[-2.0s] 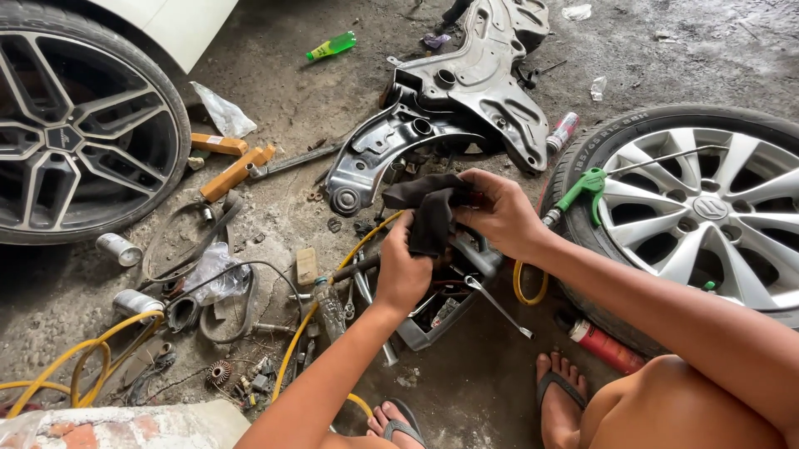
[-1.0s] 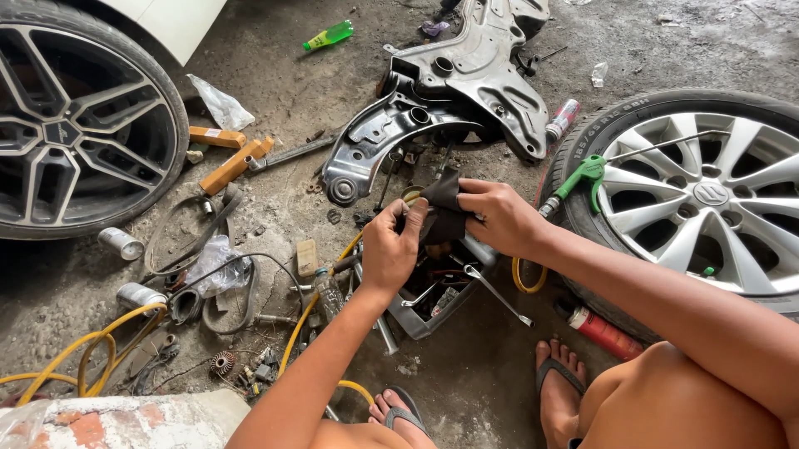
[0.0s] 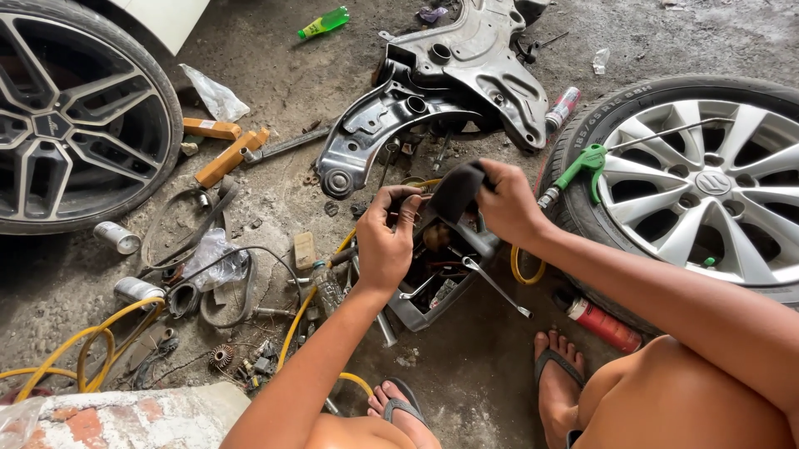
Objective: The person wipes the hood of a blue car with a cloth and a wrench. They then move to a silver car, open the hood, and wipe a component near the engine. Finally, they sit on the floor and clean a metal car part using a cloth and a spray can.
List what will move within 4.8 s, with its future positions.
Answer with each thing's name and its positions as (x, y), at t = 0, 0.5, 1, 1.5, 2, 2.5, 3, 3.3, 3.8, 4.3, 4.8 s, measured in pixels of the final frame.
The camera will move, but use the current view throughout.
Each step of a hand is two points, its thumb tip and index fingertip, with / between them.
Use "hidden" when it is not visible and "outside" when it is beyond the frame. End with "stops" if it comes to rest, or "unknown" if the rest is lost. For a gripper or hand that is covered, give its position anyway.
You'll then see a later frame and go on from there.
dark cleaning cloth: (457, 191) (443, 211) (432, 220) (426, 214) (436, 225) (443, 224) (462, 220) (449, 227) hidden hidden hidden
small flanged metal car part: (407, 208) (402, 209) (381, 196) (384, 199) (391, 200) (395, 215) (433, 183) (423, 229) (425, 268) (428, 253) (426, 215)
red spray can with black cap and red straw: hidden hidden hidden hidden hidden hidden hidden hidden (519, 222) (525, 216) (504, 148)
left hand: (413, 194)/(416, 194) (424, 200)/(416, 196) (388, 191)/(377, 178) (389, 197)/(386, 180) (389, 200)/(388, 183) (396, 215)/(401, 203) (434, 187)/(441, 180) (422, 225)/(422, 218) (425, 261)/(423, 254) (425, 246)/(423, 242) (420, 206)/(422, 198)
right hand: (475, 186)/(460, 190) (445, 203)/(430, 199) (449, 216)/(409, 196) (452, 224)/(411, 201) (454, 226)/(419, 208) (468, 226)/(433, 207) (467, 220)/(464, 206) (448, 238)/(444, 219) (484, 246)/(522, 219) (512, 219)/(533, 202) (521, 110)/(553, 104)

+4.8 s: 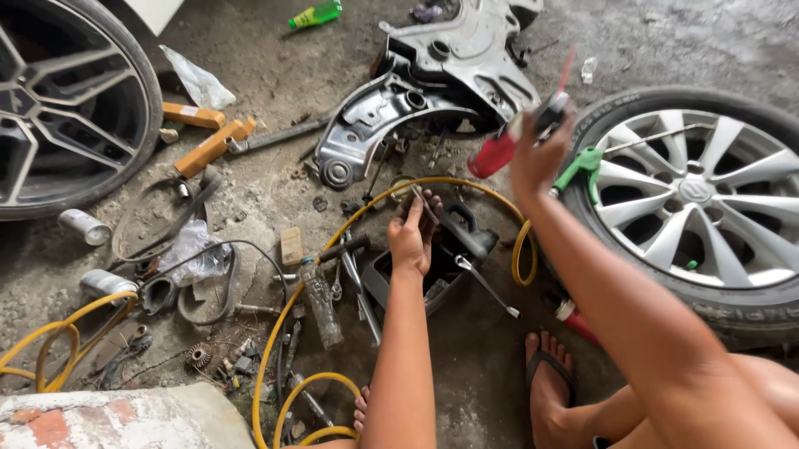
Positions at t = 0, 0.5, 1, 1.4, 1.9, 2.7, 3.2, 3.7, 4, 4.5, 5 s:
small flanged metal car part: (424, 208) (405, 172) (394, 192) (394, 194) (389, 196) (392, 193) (395, 192) stops
red spray can with black cap and red straw: (506, 145) (527, 247) (529, 266) (510, 254) (508, 254) (513, 263) (519, 256) stops
left hand: (420, 199)/(421, 191) (384, 157)/(394, 143) (363, 168)/(397, 164) (370, 174)/(396, 164) (387, 199)/(388, 169) (390, 194)/(388, 166) (400, 194)/(392, 168) (401, 193)/(397, 170) (400, 192)/(398, 167) (393, 194)/(396, 167) (401, 194)/(397, 172)
right hand: (523, 108)/(554, 104) (469, 195)/(478, 186) (473, 240)/(469, 223) (462, 227)/(461, 216) (464, 227)/(458, 212) (462, 235)/(458, 217) (465, 233)/(461, 214) (464, 233)/(463, 218) (464, 242)/(465, 226) stops

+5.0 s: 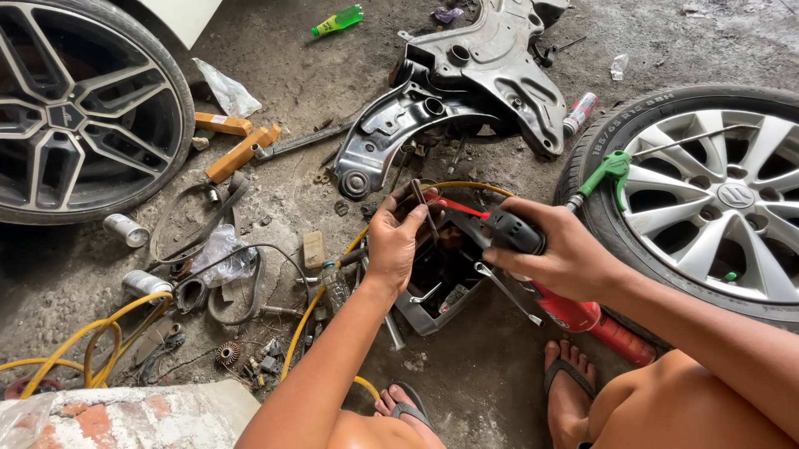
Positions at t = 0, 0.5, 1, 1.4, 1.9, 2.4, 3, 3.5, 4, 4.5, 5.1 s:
small flanged metal car part: (421, 206) (423, 208) (409, 203) (399, 198) (403, 200) stops
red spray can with black cap and red straw: (549, 281) (542, 276) (506, 261) (497, 252) (505, 264) (509, 264) (517, 266) (520, 267) (516, 271) (522, 270) (524, 270)
left hand: (423, 208)/(419, 186) (424, 211)/(419, 188) (414, 205)/(406, 190) (406, 198)/(391, 186) (407, 204)/(395, 190) (410, 202)/(407, 186) (413, 201)/(407, 185) (411, 202)/(406, 182) stops
right hand: (486, 262)/(491, 242) (482, 256)/(486, 232) (455, 238)/(455, 206) (445, 231)/(448, 210) (461, 229)/(464, 214) (454, 251)/(459, 227) (460, 251)/(463, 227) (463, 251)/(465, 230) (459, 252)/(460, 228) (461, 251)/(464, 233) (462, 253)/(465, 237)

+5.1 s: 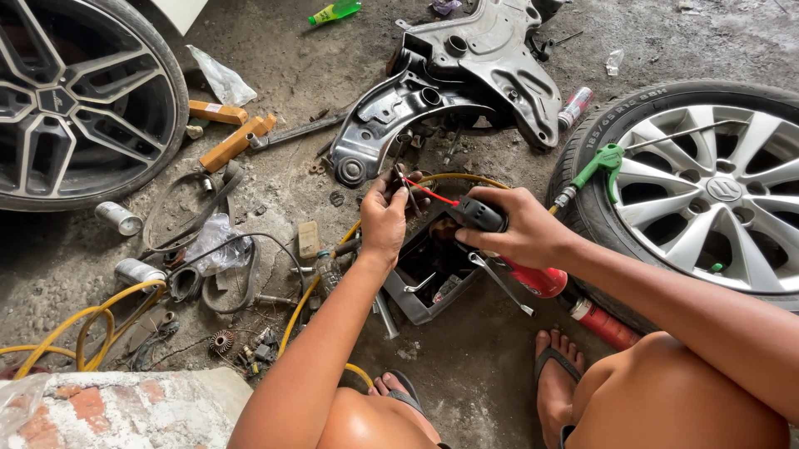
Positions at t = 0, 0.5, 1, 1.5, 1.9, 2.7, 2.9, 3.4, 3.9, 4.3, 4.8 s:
left hand: (404, 189)/(404, 168) (398, 192)/(403, 167) (400, 190)/(402, 167) (405, 190)/(405, 167) (412, 188)/(405, 171) stops

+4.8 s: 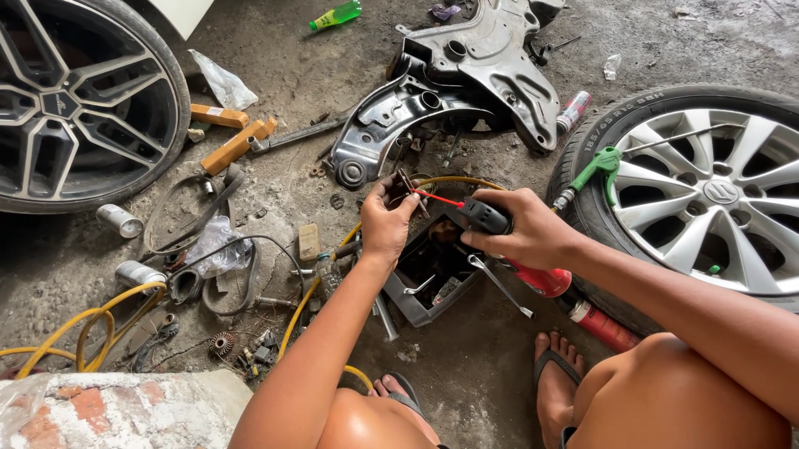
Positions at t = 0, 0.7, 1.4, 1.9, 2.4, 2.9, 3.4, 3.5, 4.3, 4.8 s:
right hand: (466, 243)/(469, 227) (466, 242)/(470, 226) (464, 241)/(470, 225) (469, 243)/(470, 228) (469, 247)/(469, 229) (468, 240)/(472, 223) (467, 232)/(469, 217) (467, 237)/(469, 220) (468, 237)/(467, 216) (464, 233)/(466, 207)

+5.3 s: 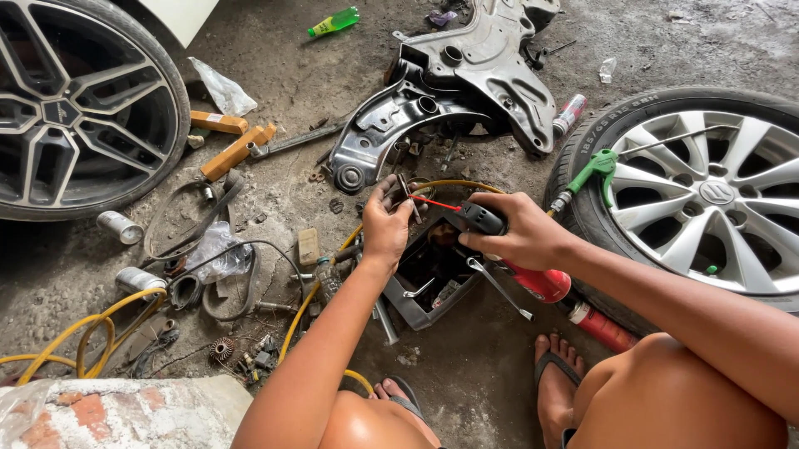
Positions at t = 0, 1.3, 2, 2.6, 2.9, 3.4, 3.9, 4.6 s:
left hand: (408, 203)/(395, 181) (399, 196)/(394, 180) (400, 194)/(398, 178) (398, 189)/(393, 181) (400, 187)/(395, 183) (395, 185)/(387, 184) (396, 183)/(384, 187) (395, 185)/(381, 190)

